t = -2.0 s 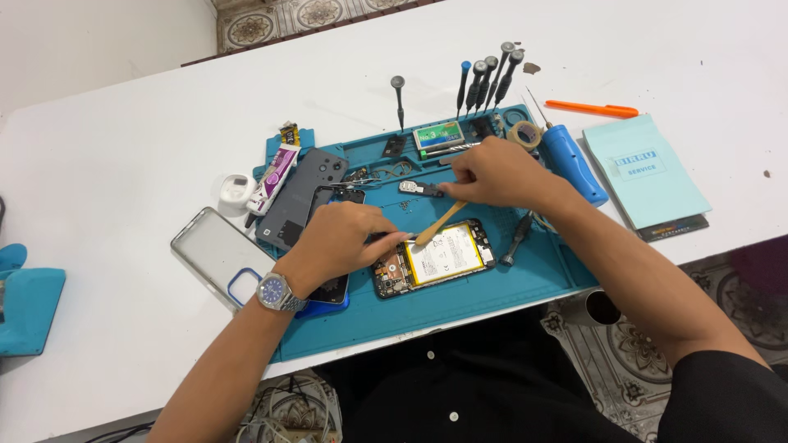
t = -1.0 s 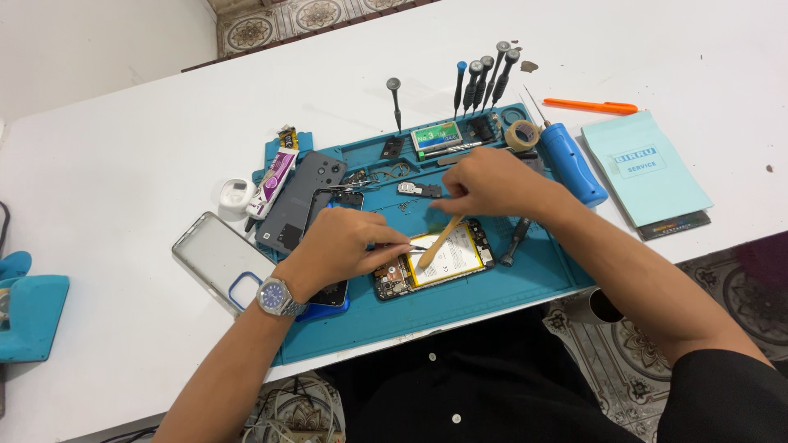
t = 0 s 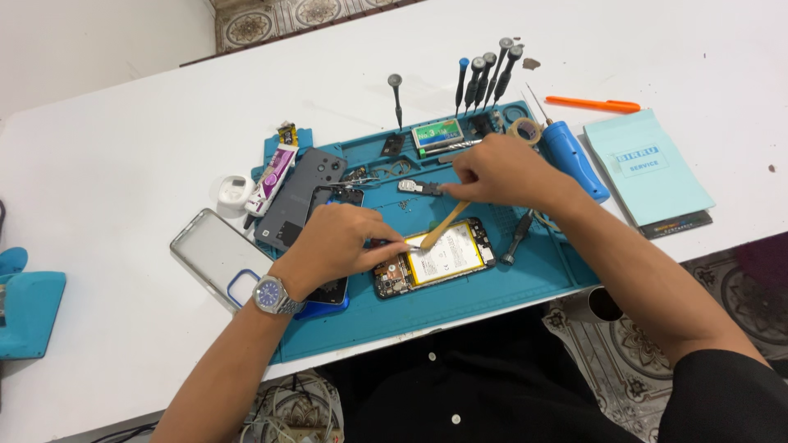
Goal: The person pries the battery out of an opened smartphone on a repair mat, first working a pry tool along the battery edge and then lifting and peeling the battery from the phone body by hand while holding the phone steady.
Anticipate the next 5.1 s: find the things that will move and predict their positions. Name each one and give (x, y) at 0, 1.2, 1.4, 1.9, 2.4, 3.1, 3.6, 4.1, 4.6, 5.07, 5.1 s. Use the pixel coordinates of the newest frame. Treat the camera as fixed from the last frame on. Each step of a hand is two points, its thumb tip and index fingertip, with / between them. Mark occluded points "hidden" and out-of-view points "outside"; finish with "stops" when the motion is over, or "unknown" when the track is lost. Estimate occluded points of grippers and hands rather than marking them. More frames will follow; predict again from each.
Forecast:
small dark blue flex cable: (410, 246) (406, 253) (402, 251) (403, 251) (405, 250) (397, 242) stops
left hand: (414, 250)/(406, 242) (419, 261)/(392, 255) (418, 262)/(392, 254) (422, 259)/(395, 252) (421, 258)/(397, 252) (409, 248)/(384, 243) (410, 254)/(382, 246) (409, 250)/(381, 238) stops
right hand: (438, 194)/(472, 189) (438, 185)/(474, 185) (427, 197)/(462, 196) (427, 197)/(461, 193) (430, 195)/(466, 192) (439, 182)/(476, 182) (429, 201)/(480, 192) (428, 206)/(476, 190) (426, 213)/(470, 194) (429, 203)/(478, 188) (429, 203)/(479, 189)

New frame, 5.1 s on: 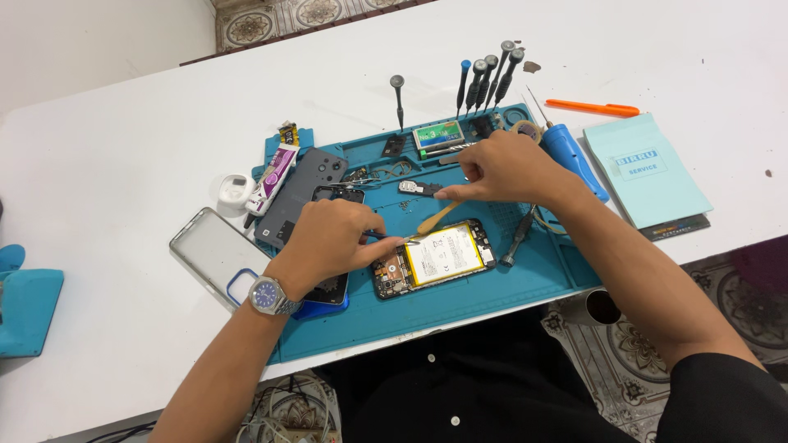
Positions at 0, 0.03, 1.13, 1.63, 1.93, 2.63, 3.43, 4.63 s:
wooden-handled brush: (443, 213) (443, 213) (436, 241) (439, 248) (447, 222) (444, 245) (457, 222) (454, 230)
small dark blue flex cable: (394, 239) (394, 239) (394, 246) (394, 245) (401, 264) (405, 259) (406, 258) (409, 249)
left hand: (409, 247)/(383, 239) (408, 246)/(383, 240) (401, 226)/(372, 245) (400, 225)/(373, 243) (412, 250)/(375, 261) (410, 237)/(377, 253) (409, 237)/(378, 253) (425, 257)/(394, 244)
right hand: (429, 205)/(478, 190) (429, 204)/(479, 190) (426, 235)/(471, 210) (430, 242)/(470, 213) (435, 217)/(481, 196) (441, 218)/(467, 211) (450, 195)/(476, 186) (449, 205)/(475, 198)

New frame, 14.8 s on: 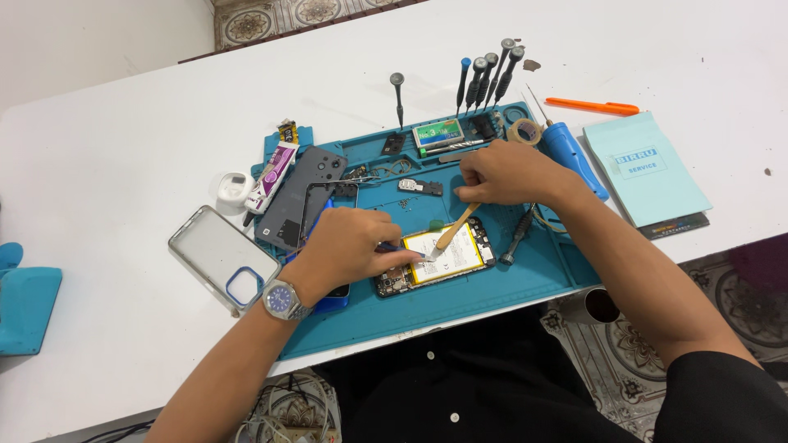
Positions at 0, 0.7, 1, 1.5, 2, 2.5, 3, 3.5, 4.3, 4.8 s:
wooden-handled brush: (458, 224) (459, 222) (459, 223) (459, 223) (459, 222) (456, 224) (451, 226) (445, 230) (449, 235) (448, 240)
left hand: (435, 260)/(402, 246) (429, 253)/(393, 242) (431, 257)/(395, 244) (429, 251)/(391, 242) (427, 246)/(387, 235) (424, 249)/(388, 239) (425, 256)/(394, 244) (425, 250)/(389, 243) (424, 256)/(392, 245) (421, 258)/(391, 246)
right hand: (445, 195)/(466, 191) (444, 196)/(465, 190) (444, 195)/(468, 191) (445, 196)/(468, 192) (447, 195)/(469, 192) (444, 198)/(466, 192) (433, 197)/(458, 189) (418, 195)/(458, 193) (418, 202)/(457, 194) (427, 211)/(463, 204)

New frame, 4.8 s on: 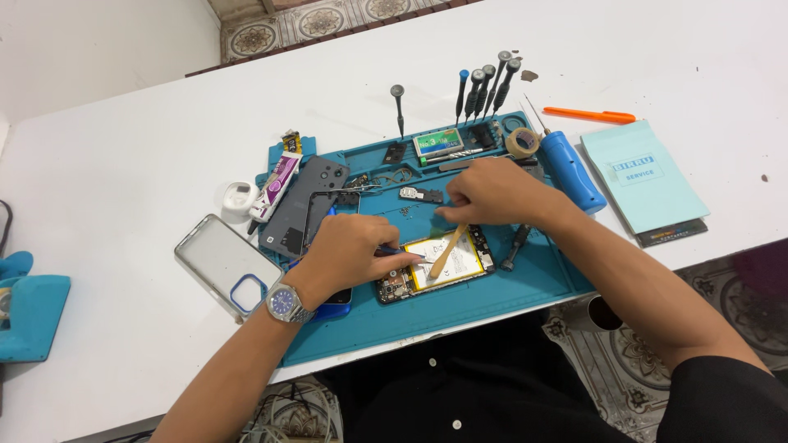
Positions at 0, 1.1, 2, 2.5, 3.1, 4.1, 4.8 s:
wooden-handled brush: (449, 247) (451, 220) (456, 218) (459, 219) (446, 206) (449, 211) (449, 214)
small dark blue flex cable: (409, 256) (411, 252) (420, 265) (422, 266) (432, 244) stops
left hand: (423, 265)/(393, 254) (419, 264)/(389, 254) (417, 258)/(387, 258) (416, 265)/(399, 261) (423, 250)/(408, 246) stops
right hand: (428, 219)/(464, 212) (440, 195)/(476, 200) (441, 192)/(481, 192) (446, 195)/(491, 195) (440, 174)/(476, 188) (448, 185)/(481, 190) (450, 187)/(478, 189)

